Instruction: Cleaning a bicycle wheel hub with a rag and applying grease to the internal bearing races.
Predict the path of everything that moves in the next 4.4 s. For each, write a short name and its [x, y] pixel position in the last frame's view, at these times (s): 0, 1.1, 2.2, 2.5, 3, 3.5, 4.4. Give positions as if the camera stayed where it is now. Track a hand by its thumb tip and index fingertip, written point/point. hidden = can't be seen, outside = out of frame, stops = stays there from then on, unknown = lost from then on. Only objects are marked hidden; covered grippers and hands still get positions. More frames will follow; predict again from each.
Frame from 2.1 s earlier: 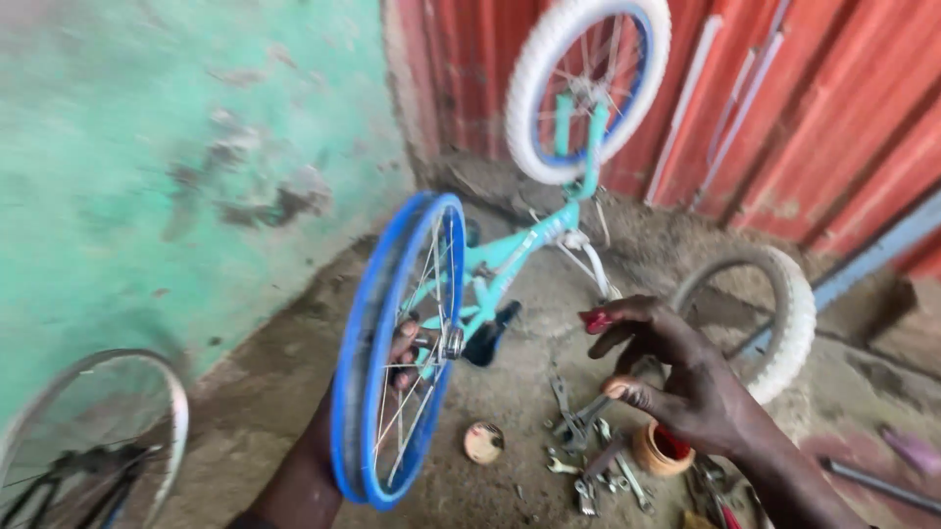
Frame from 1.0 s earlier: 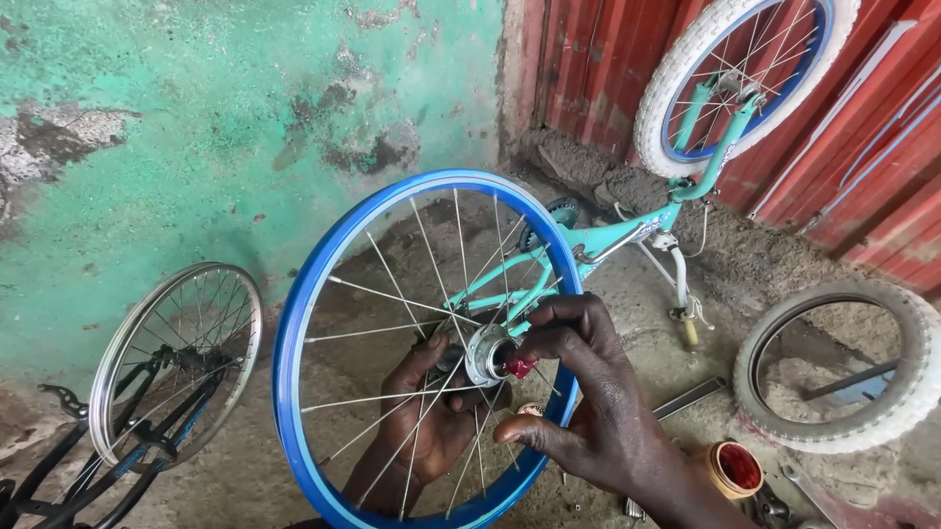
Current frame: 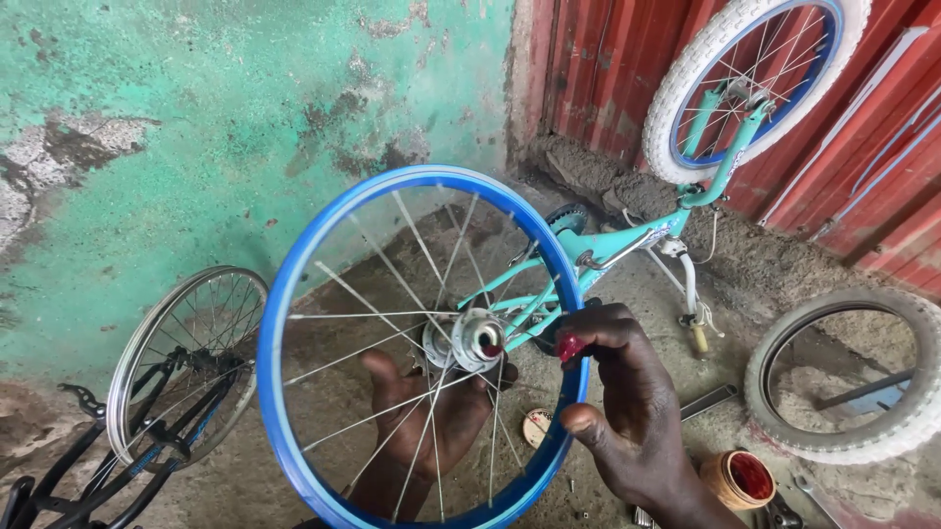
blue-rimmed spoked bicycle wheel without tire: [438, 347] [441, 370] [497, 361] [477, 390] [458, 386] [457, 383] [478, 379]
left hand: [371, 356]/[476, 330] [417, 337]/[458, 321] [418, 337]/[461, 320] [424, 334]/[506, 344] [410, 326]/[467, 343] [406, 325]/[467, 341] [432, 339]/[492, 336]
right hand: [566, 412]/[564, 343] [509, 413]/[505, 359] [522, 397]/[558, 331] [523, 420]/[554, 325] [520, 427]/[509, 375] [498, 441]/[493, 394] [535, 419]/[559, 331]

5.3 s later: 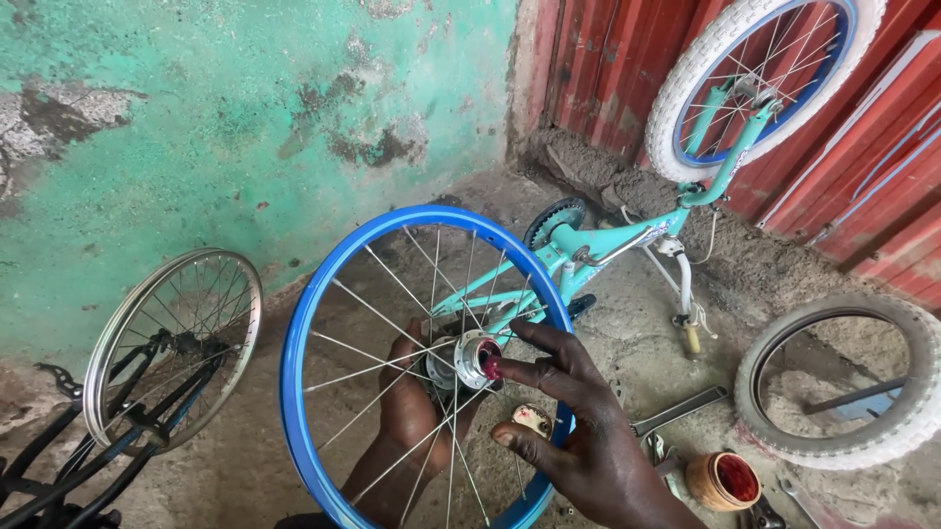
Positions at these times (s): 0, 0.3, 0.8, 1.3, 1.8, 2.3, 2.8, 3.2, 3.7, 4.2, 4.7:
blue-rimmed spoked bicycle wheel without tire: [441, 367] [437, 367] [434, 366] [443, 367] [442, 375] [439, 371] [482, 340] [481, 346] [466, 358] [465, 356] [474, 354]
left hand: [412, 325]/[458, 320] [409, 326]/[452, 323] [403, 327]/[450, 318] [420, 325]/[458, 320] [431, 332]/[468, 333] [417, 332]/[451, 329] [429, 343]/[443, 315] [467, 369]/[460, 323] [483, 388]/[473, 339] [478, 396]/[475, 340] [473, 381]/[455, 335]
right hand: [489, 438]/[484, 376] [508, 427]/[506, 370] [497, 439]/[490, 387] [499, 441]/[504, 374] [496, 455]/[510, 403] [490, 446]/[495, 390] [785, 296]/[748, 283] [514, 409]/[507, 348] [507, 419]/[497, 359] [509, 427]/[496, 370] [541, 371]/[556, 335]

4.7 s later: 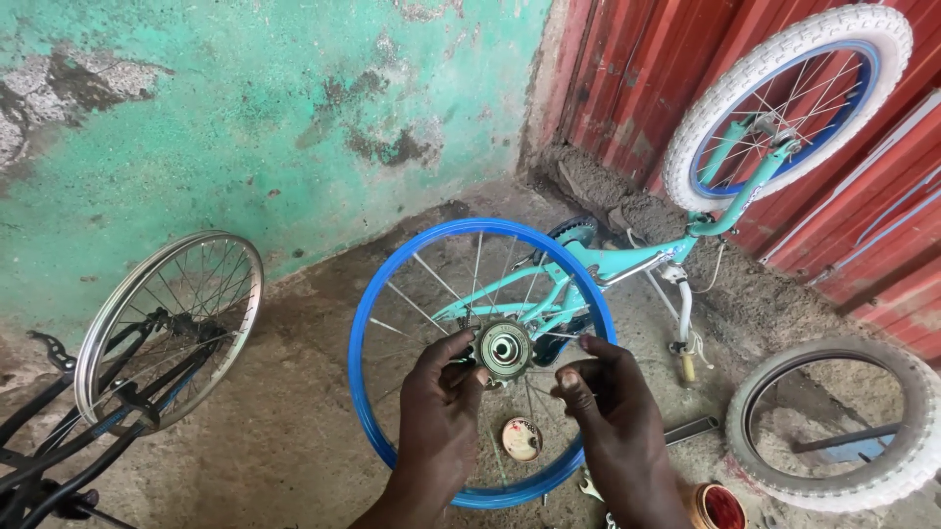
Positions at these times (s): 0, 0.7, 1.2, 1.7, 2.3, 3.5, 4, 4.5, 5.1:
blue-rimmed spoked bicycle wheel without tire: [491, 357] [571, 378] [557, 420] [516, 391] [502, 400] [496, 377] [495, 365] [536, 378] [542, 403]
left hand: [488, 384]/[473, 336] [503, 398]/[508, 369] [524, 453]/[516, 431] [503, 422]/[480, 397] [509, 446]/[486, 404] [502, 426]/[476, 386] [506, 414]/[471, 382] [540, 437]/[529, 398] [511, 433]/[507, 365]
right hand: [562, 380]/[575, 347] [633, 350]/[649, 322] [597, 379]/[600, 321] [565, 398]/[549, 360] [555, 412]/[536, 382] [534, 426]/[518, 390] [552, 396]/[571, 341] [560, 388]/[614, 342] [606, 394]/[608, 332]

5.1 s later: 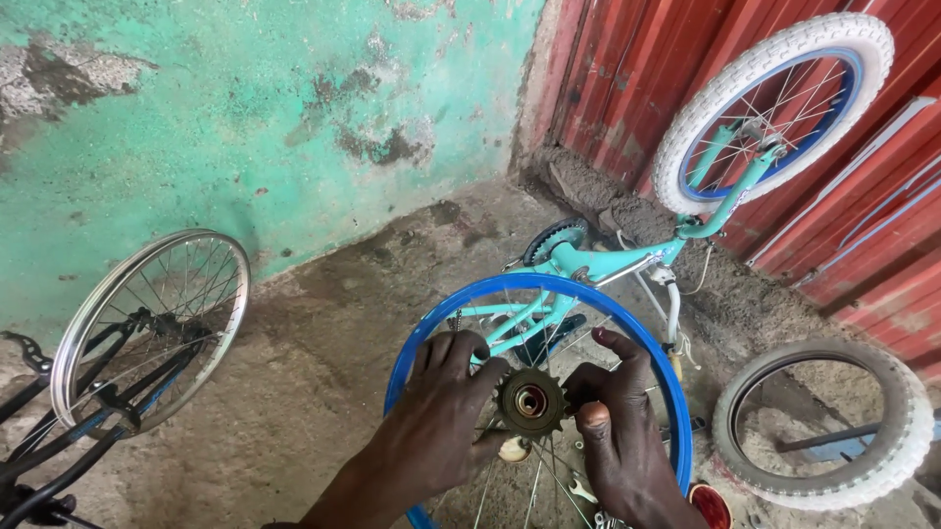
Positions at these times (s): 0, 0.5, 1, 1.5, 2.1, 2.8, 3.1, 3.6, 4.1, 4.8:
blue-rimmed spoked bicycle wheel without tire: [535, 411] [545, 425] [484, 390] [476, 393] [478, 392] [477, 400] [482, 399] [466, 402] [514, 428] [504, 439]
left hand: [503, 441]/[500, 371] [534, 475]/[502, 415] [494, 426]/[457, 386] [487, 432]/[453, 388] [487, 428]/[454, 384] [489, 436]/[462, 398] [498, 437]/[466, 392] [501, 413]/[455, 420] [532, 447]/[500, 477] [506, 466]/[496, 452]
right hand: [600, 404]/[601, 339] [628, 407]/[588, 325] [540, 475]/[506, 378] [516, 490]/[499, 394] [551, 450]/[503, 399] [504, 482]/[495, 415] [551, 435]/[508, 405] [590, 360]/[563, 351] [682, 486]/[666, 438] [671, 528]/[691, 489]

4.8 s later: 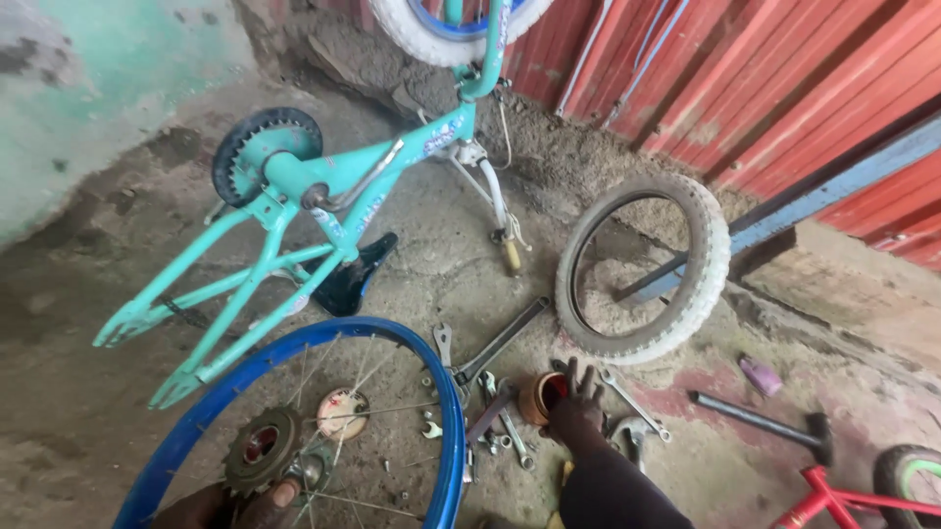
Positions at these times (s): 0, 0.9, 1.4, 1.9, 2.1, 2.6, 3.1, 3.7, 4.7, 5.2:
blue-rimmed spoked bicycle wheel without tire: [291, 456] [216, 487] outside outside outside [24, 519] [32, 518] [51, 513] [294, 474] [316, 481]
left hand: [287, 498]/[292, 471] [205, 479]/[211, 514] outside outside outside outside outside outside outside/[267, 523] outside
right hand: [548, 434]/[562, 386] [577, 410]/[592, 387] outside outside outside outside outside outside outside/[287, 528] [351, 524]/[324, 515]

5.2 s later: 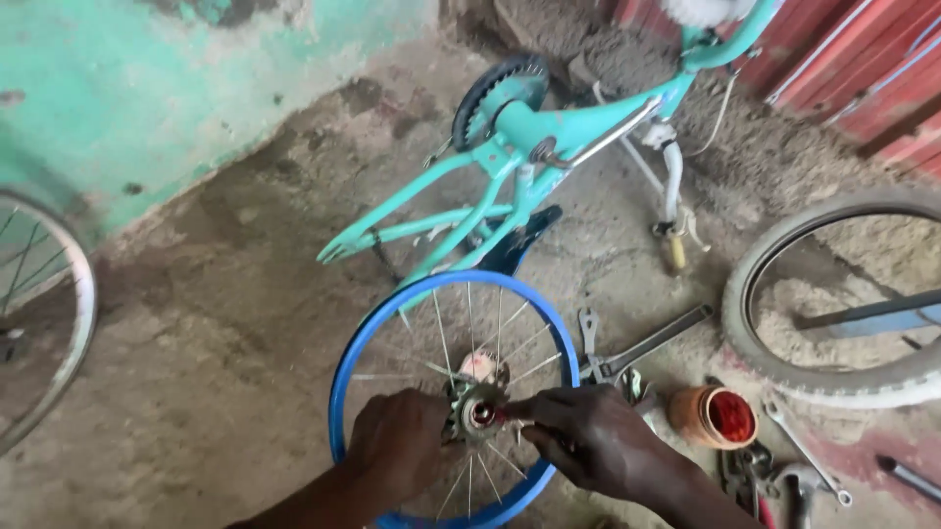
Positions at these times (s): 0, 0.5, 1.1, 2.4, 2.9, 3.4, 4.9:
blue-rimmed spoked bicycle wheel without tire: [457, 401] [445, 430] [446, 433] [368, 465] [375, 463] [397, 472] [404, 474]
small round cream lid holding ball bearings: [482, 370] [482, 370] [482, 370] [482, 370] [524, 405] [534, 415] [535, 408]
left hand: [452, 464]/[430, 450] [459, 481]/[427, 467] [462, 486]/[428, 475] [392, 500]/[371, 504] [400, 490]/[373, 508] [421, 500]/[388, 513] [429, 503]/[402, 515]
right hand: [531, 441]/[504, 425] [523, 451]/[493, 433] [513, 468]/[481, 444] [510, 426]/[495, 368] [539, 429]/[538, 374] [549, 435]/[549, 392] [527, 430]/[540, 391]

